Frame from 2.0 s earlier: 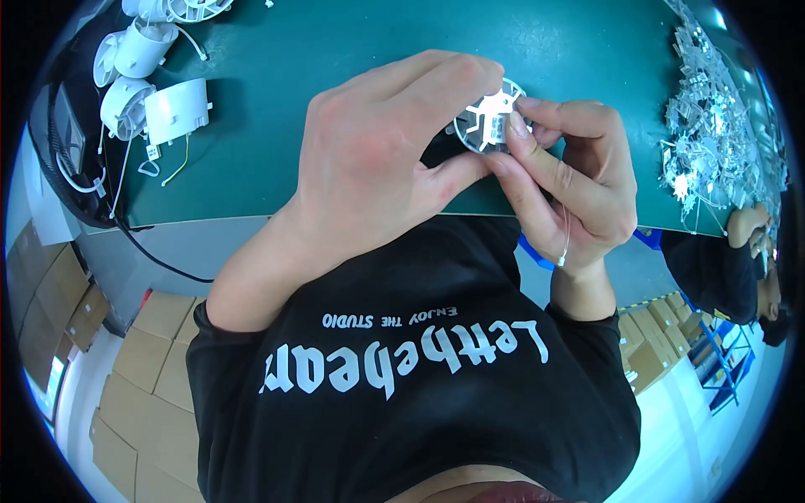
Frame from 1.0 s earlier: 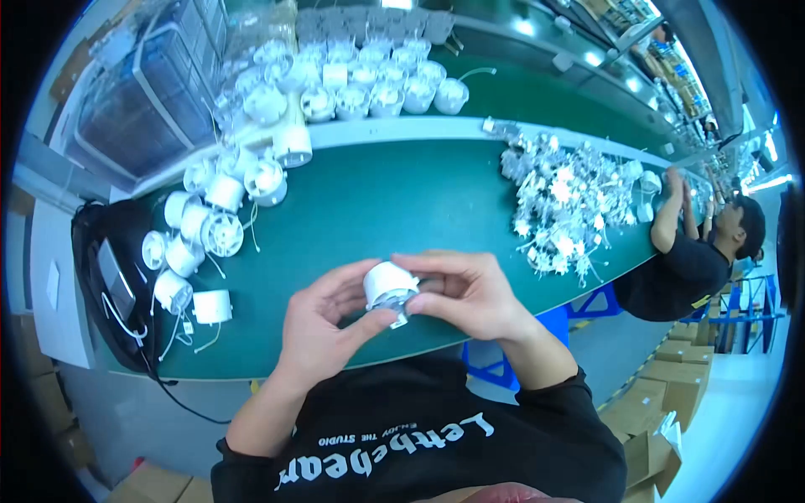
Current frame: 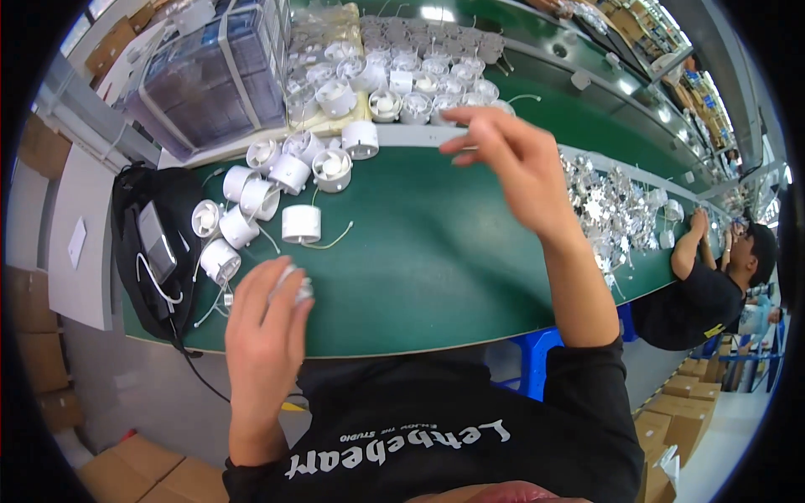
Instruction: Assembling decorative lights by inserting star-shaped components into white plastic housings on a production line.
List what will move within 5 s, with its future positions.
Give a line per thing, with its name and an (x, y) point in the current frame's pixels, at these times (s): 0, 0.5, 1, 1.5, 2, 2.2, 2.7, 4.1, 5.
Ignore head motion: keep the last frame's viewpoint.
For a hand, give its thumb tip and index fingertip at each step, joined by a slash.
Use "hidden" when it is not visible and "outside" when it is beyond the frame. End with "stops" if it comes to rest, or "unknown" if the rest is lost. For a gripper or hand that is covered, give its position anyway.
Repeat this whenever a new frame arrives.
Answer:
white round plastic housing: (292, 287) (411, 273) (420, 290) (422, 300) (412, 297) (414, 295) hidden (408, 289) (414, 289)
star-shaped component with wire: hidden hidden hidden hidden hidden hidden (509, 206) (419, 292) (418, 292)
left hand: (292, 302)/(289, 273) (412, 289)/(406, 243) (411, 310)/(426, 259) (411, 327)/(424, 282) (404, 317)/(425, 280) (406, 316)/(426, 276) (437, 290)/(443, 224) (426, 311)/(409, 267) (425, 313)/(408, 279)
right hand: (482, 118)/(451, 114) (431, 314)/(438, 260) (454, 266)/(452, 262) (473, 248)/(472, 239) (589, 173)/(587, 161) (596, 173)/(595, 165) (543, 200)/(549, 189) (428, 315)/(426, 276) (452, 297)/(447, 284)

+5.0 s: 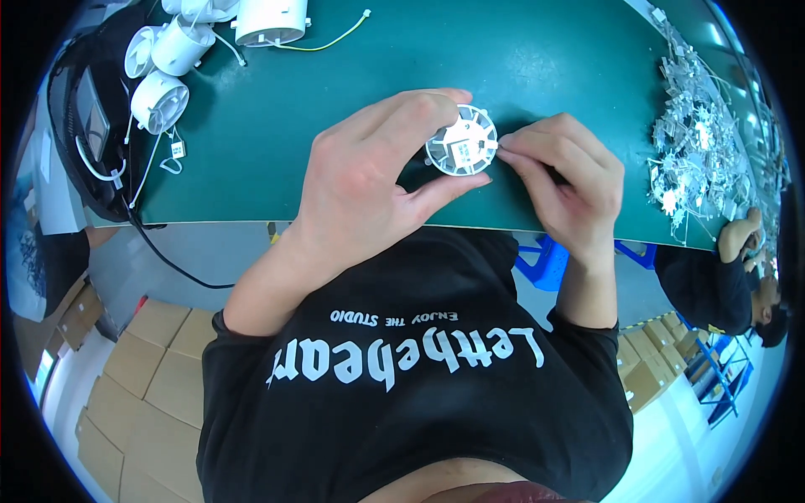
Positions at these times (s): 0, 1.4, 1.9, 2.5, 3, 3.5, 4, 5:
white round plastic housing: (460, 140) (519, 14) hidden hidden hidden hidden hidden hidden
white round plastic housing: (272, 20) (272, 20) (272, 20) (271, 27) (455, 149) (450, 135) (444, 132) (506, 132)
star-shaped component with wire: (463, 142) (513, 20) hidden hidden hidden hidden hidden hidden
left hand: (466, 175)/(453, 121) (487, 118)/(463, 45) (465, 165)/(460, 117) (325, 54)/(310, 7) (447, 126)/(444, 84) (430, 161)/(463, 92) (437, 157)/(455, 85) (515, 163)/(507, 90)
right hand: (510, 161)/(509, 142) (552, 48)/outside unknown

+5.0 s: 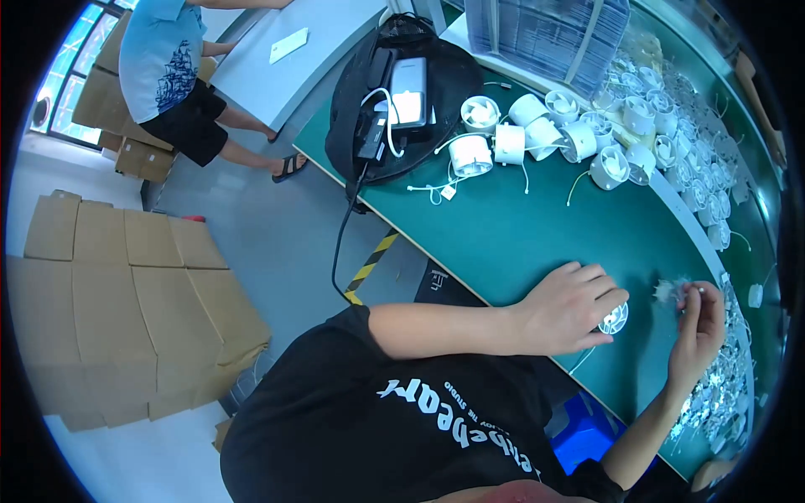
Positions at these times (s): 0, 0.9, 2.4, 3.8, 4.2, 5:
white round plastic housing: (611, 316) (606, 299) (598, 319) (598, 317) (594, 313) (656, 281)
star-shaped component with wire: (670, 293) (636, 296) (600, 320) (598, 319) (594, 314) (651, 287)
left hand: (601, 339)/(622, 294) (628, 327)/(653, 273) (580, 338)/(604, 303) (583, 335)/(595, 302) (583, 337)/(599, 301) (636, 324)/(650, 268)
right hand: (694, 295)/(693, 283) (708, 294)/(701, 274) (581, 344)/(611, 320) (599, 341)/(612, 321) (598, 353)/(608, 340) (676, 295)/(687, 254)

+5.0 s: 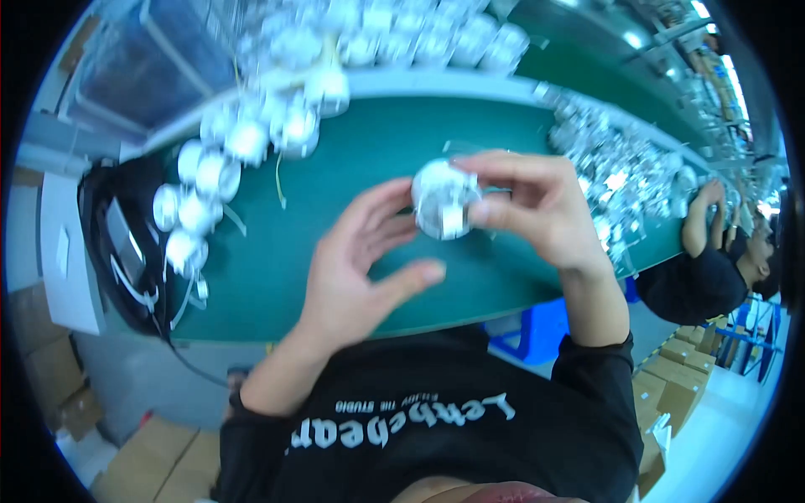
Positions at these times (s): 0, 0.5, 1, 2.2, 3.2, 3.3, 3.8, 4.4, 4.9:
white round plastic housing: (327, 91) (327, 91) (328, 86) (345, 276) (343, 261) (349, 258) (360, 280) stops
star-shaped component with wire: (446, 190) (446, 190) (446, 190) (446, 190) (446, 190) (446, 190) (460, 152) (396, 269) (406, 254)
left hand: (446, 271)/(425, 193) (427, 290)/(424, 241) (382, 264)/(377, 222) (353, 290)/(311, 227) (378, 272)/(330, 230) (379, 272)/(341, 230) (388, 304)/(350, 233) (376, 300)/(382, 247) (381, 293)/(362, 229)
right hand: (482, 191)/(466, 135) outside (351, 99)/(331, 78) (346, 257)/(337, 225) (412, 326)/(391, 322) (424, 313)/(410, 289) (481, 161)/(481, 149) (439, 260)/(420, 262) (419, 269)/(417, 250)

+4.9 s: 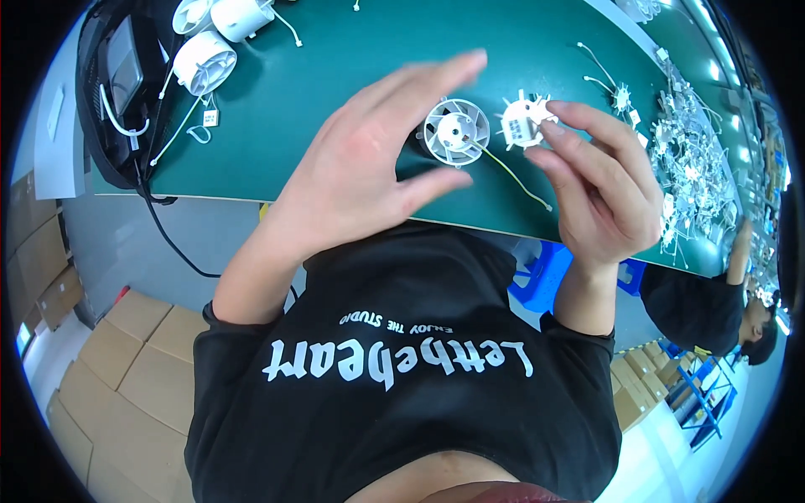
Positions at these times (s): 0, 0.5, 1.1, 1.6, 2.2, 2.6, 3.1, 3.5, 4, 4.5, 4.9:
white round plastic housing: (455, 132) (464, 138) (469, 138) (465, 135) (503, 156) (448, 125) (387, 129) (408, 109) (454, 105) (503, 105) hidden
star-shaped component with wire: (525, 122) (470, 139) (472, 141) (464, 135) (497, 175) (442, 139) (387, 130) (407, 109) (451, 107) (497, 108) hidden
left hand: (457, 164)/(476, 71) (463, 175)/(460, 114) (466, 172)/(466, 116) (464, 168)/(458, 112) (493, 204)/(485, 118) (434, 144)/(436, 70) (380, 122)/(384, 81) (400, 93)/(409, 58) (507, 187)/(532, 171) (467, 153)/(499, 46) (327, 35)/outside
right hand: (525, 149)/(546, 121) (483, 165)/(491, 133) (494, 165)/(488, 137) (509, 161)/(500, 142) (515, 175)/(515, 113) (545, 151)/(526, 116) (541, 133)/(550, 120) (533, 132)/(528, 115) (528, 129)/(531, 106) (497, 135)/(510, 51) unknown

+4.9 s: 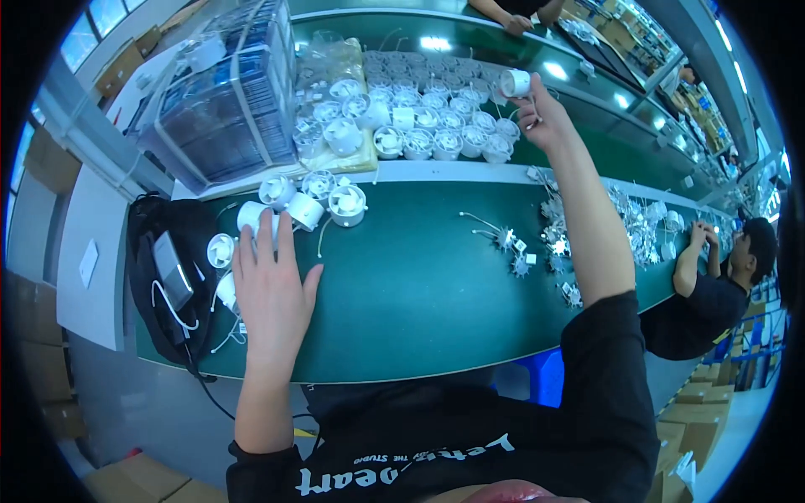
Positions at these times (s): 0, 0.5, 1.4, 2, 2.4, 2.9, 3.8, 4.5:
white round plastic housing: (514, 83) (521, 25) hidden hidden hidden hidden hidden hidden
white round plastic housing: (274, 228) (269, 231) (397, 315) (399, 321) (396, 334) (400, 332) (387, 332) (404, 319)
star-shaped component with wire: hidden hidden hidden hidden hidden (506, 131) (424, 312) (416, 317)
left hand: (306, 269)/(284, 220) (281, 266)/(261, 222) (410, 314)/(389, 289) (413, 330)/(399, 293) (409, 346)/(401, 312) (416, 344)/(407, 306) (438, 334)/(412, 281) (414, 338)/(391, 300)
right hand: (535, 73)/(516, 88) (534, 16)/(521, 22) (421, 374)/(408, 301) (439, 308)/(438, 305) (487, 207)/(487, 188) (490, 141)/(492, 121) (413, 337)/(408, 298) (422, 337)/(410, 307)

